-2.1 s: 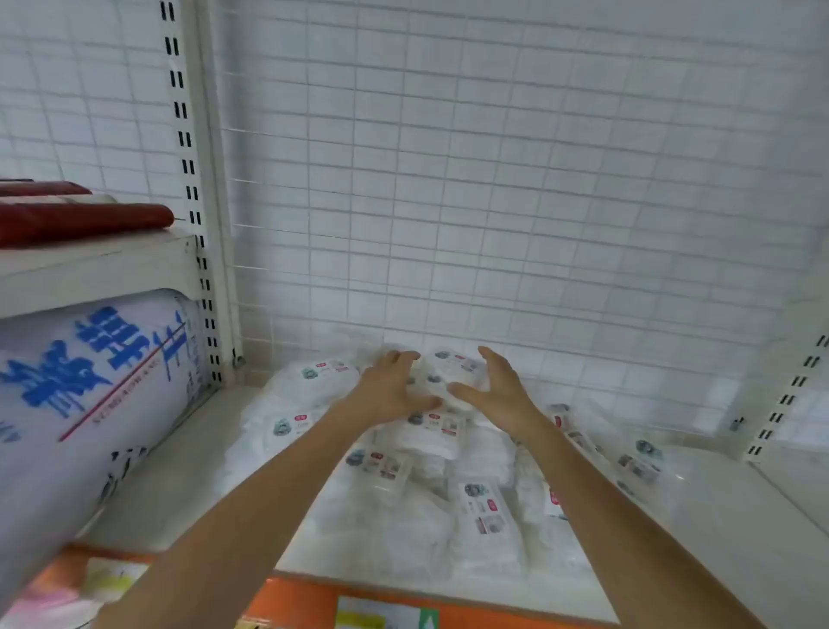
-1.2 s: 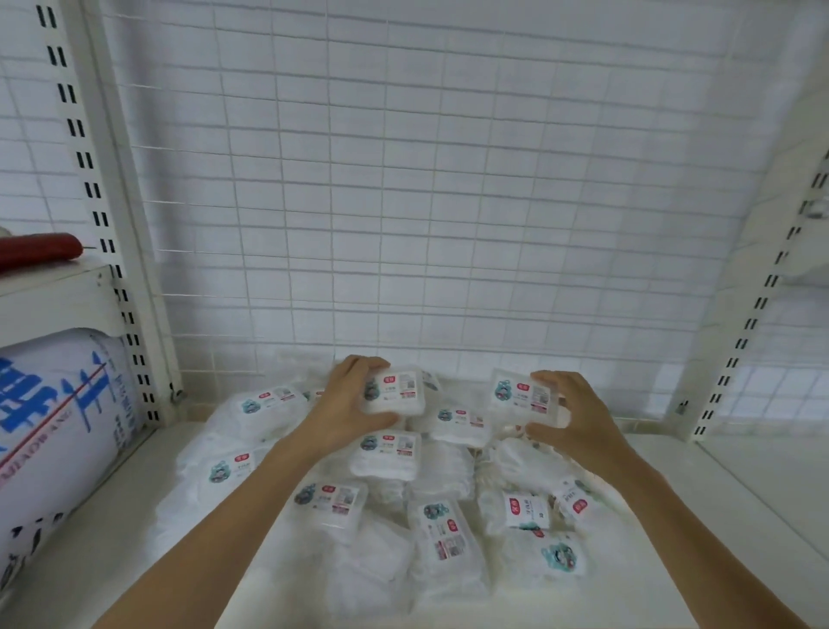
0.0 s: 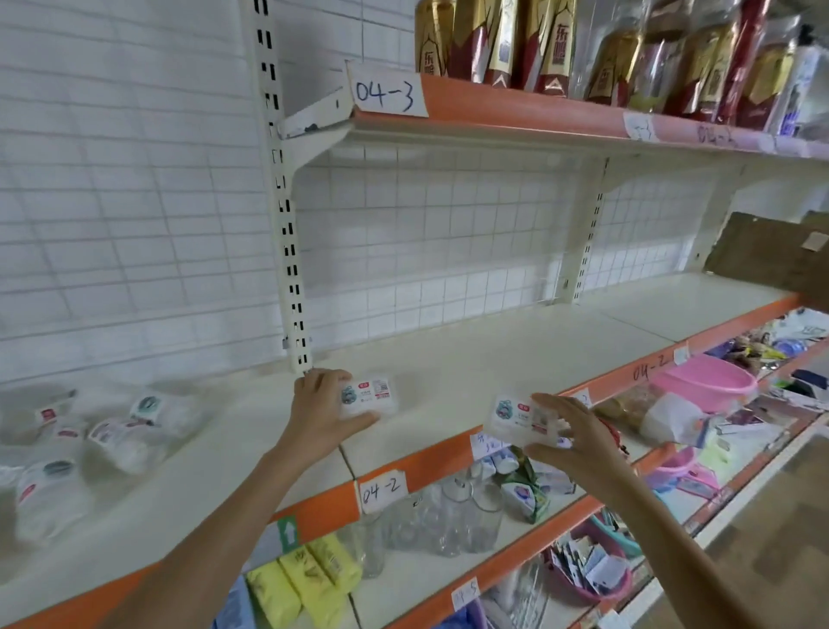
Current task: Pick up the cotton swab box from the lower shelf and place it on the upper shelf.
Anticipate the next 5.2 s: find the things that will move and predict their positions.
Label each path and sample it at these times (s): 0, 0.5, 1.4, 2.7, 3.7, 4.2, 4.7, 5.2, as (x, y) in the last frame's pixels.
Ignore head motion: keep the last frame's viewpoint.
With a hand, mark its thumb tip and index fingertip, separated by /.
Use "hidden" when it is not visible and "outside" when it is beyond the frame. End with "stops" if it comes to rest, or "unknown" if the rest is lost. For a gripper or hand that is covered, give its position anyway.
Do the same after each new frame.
rectangular clear cotton swab box: (367, 396) (350, 362) (337, 357) stops
rectangular clear cotton swab box: (523, 419) (443, 344) (374, 346) stops
round clear cotton swab container: outside outside outside outside outside outside (19, 454) outside
round clear cotton swab container: (163, 412) (163, 412) (163, 412) (163, 412) (163, 412) (152, 432) (180, 427) (193, 390)
left hand: (385, 420)/(353, 375) (362, 365)/(334, 345) (349, 386)/(329, 372) outside unknown
right hand: (529, 452)/(531, 397) (449, 364)/(446, 330) (388, 354)/(373, 336) outside outside (65, 440)/(70, 425) (87, 451)/(123, 413) (103, 406)/(135, 369)

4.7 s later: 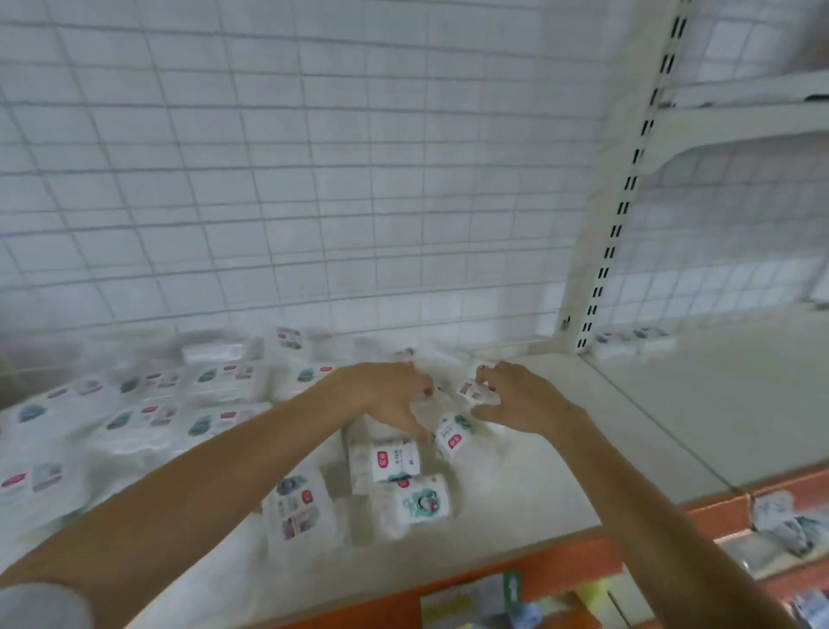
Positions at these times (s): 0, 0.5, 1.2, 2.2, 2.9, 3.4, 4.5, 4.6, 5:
round clear cotton swab container: (427, 405) (395, 356) (394, 351) outside outside outside (778, 309) stops
round clear cotton swab container: (479, 393) (497, 361) (532, 373) outside outside outside (781, 308) (782, 308) (788, 306)
left hand: (429, 437)/(432, 390) (407, 330)/(428, 338) (419, 314)/(426, 326) outside outside outside/(820, 303) (789, 302)/(761, 294) (791, 301)/(766, 292) (797, 304)/(754, 290)
right hand: (470, 410)/(477, 379) (488, 373)/(504, 342) (501, 338)/(519, 331) outside outside outside (808, 291)/(802, 282) (808, 291)/(803, 284) (814, 290)/(798, 274)

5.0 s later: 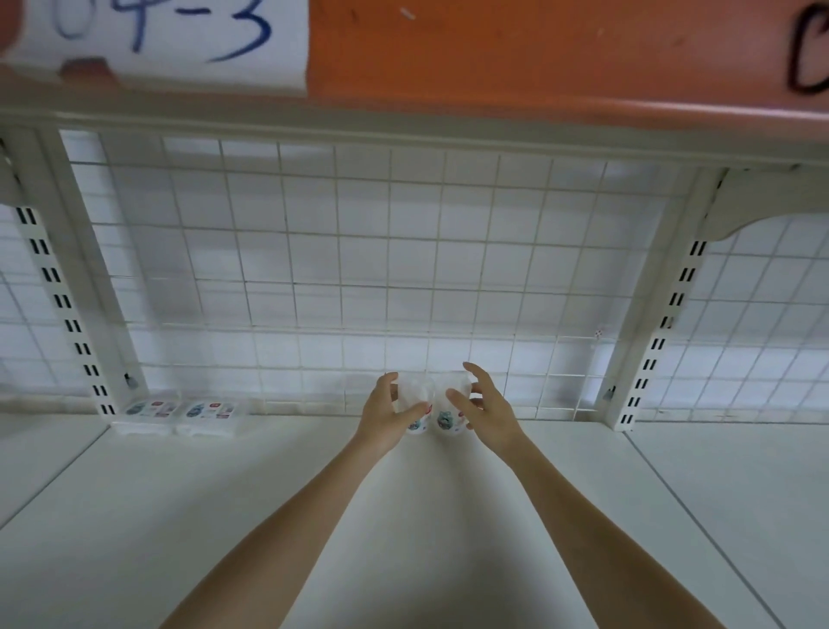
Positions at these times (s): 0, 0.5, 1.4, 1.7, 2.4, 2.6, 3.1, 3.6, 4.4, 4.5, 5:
left hand: (429, 406)/(401, 375) (380, 490)/(380, 464) unknown
right hand: (448, 390)/(461, 363) (479, 480)/(484, 442) outside unknown

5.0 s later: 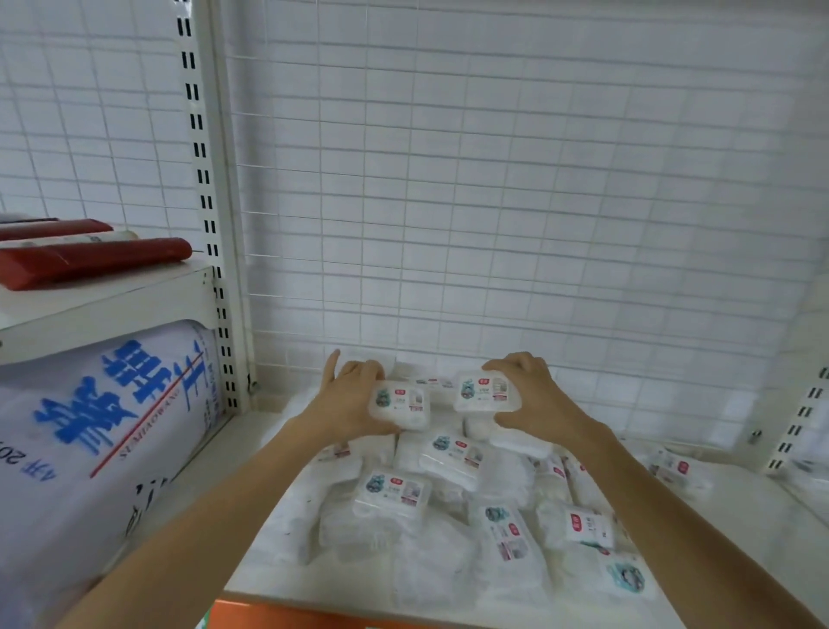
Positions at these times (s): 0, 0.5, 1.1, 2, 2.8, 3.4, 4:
rectangular clear cotton swab box: (399, 403) (504, 420) outside outside outside outside outside
rectangular clear cotton swab box: (487, 392) (618, 445) outside outside outside outside outside
left hand: (407, 431)/(384, 378) (497, 446)/(492, 382) outside outside outside outside outside
right hand: (493, 417)/(481, 363) (627, 480)/(621, 417) outside outside outside outside outside

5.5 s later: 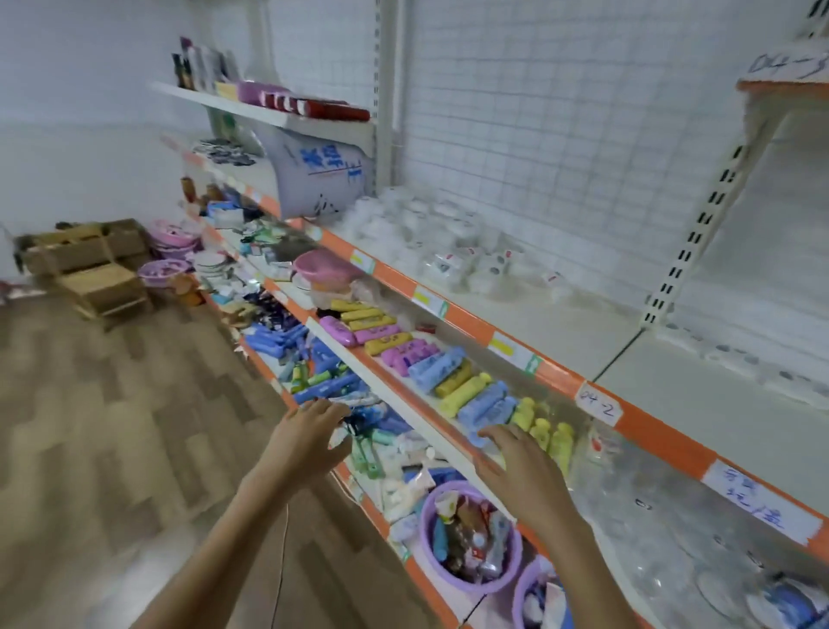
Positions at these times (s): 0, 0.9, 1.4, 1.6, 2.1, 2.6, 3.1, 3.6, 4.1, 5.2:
rectangular clear cotton swab box: hidden (369, 174) (391, 177) (396, 183) (390, 182) (394, 173) (416, 201) (455, 291) (562, 364) (709, 342)
rectangular clear cotton swab box: hidden (422, 205) (422, 205) (422, 205) (418, 203) (431, 187) (459, 230) (497, 377) (597, 528) outside
left hand: (352, 437)/(351, 412) (322, 250)/(328, 238) (391, 193)/(390, 178) (398, 200)/(389, 180) (391, 198)/(396, 184) (393, 188)/(401, 168) (412, 218)/(425, 193) (444, 306)/(472, 281) (541, 374)/(582, 348) (689, 360)/(705, 330)
right hand: (477, 447)/(478, 419) (423, 259)/(427, 251) (442, 199)/(447, 194) (425, 201)/(433, 194) (415, 209)/(432, 198) (427, 198)/(446, 175) (453, 248)/(475, 220) (475, 400)/(524, 382) (564, 557)/(650, 559) outside

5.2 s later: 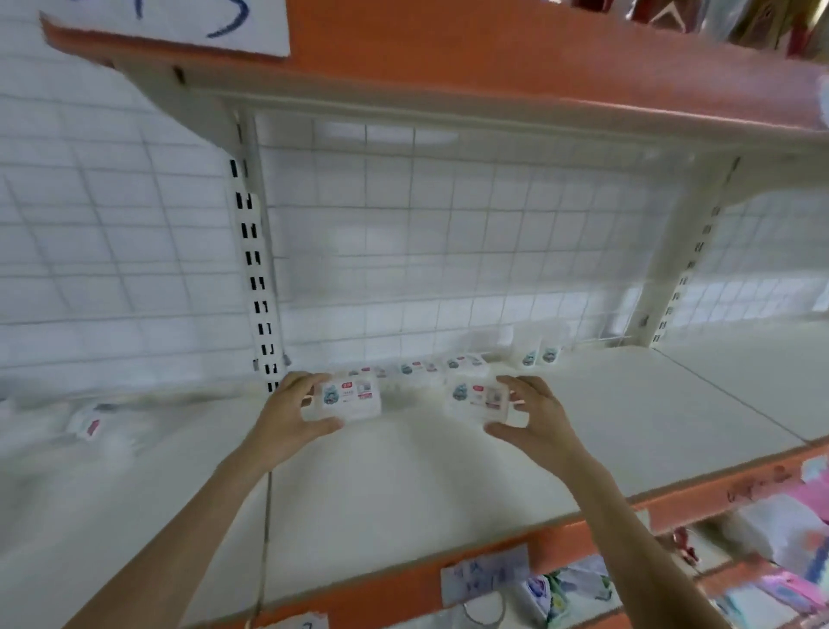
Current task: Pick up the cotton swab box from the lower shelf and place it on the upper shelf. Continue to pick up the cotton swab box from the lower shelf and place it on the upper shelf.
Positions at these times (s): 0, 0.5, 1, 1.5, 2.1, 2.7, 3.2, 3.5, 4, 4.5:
rectangular clear cotton swab box: (346, 397) (298, 433) (319, 409) (315, 412) (314, 412) (313, 415) (313, 415) (313, 415) hidden hidden
rectangular clear cotton swab box: (477, 398) (381, 405) (379, 405) (376, 402) (375, 401) (373, 407) (373, 407) (373, 407) hidden hidden
left hand: (342, 428)/(333, 379) (308, 463)/(267, 425) (321, 435)/(297, 407) (310, 432)/(288, 404) (308, 436)/(287, 397) (302, 484)/(291, 461) outside unknown
right hand: (486, 429)/(496, 379) (397, 423)/(392, 383) (398, 420)/(386, 400) (396, 416)/(386, 397) (390, 422)/(393, 385) (465, 446)/(458, 423) outside outside unknown

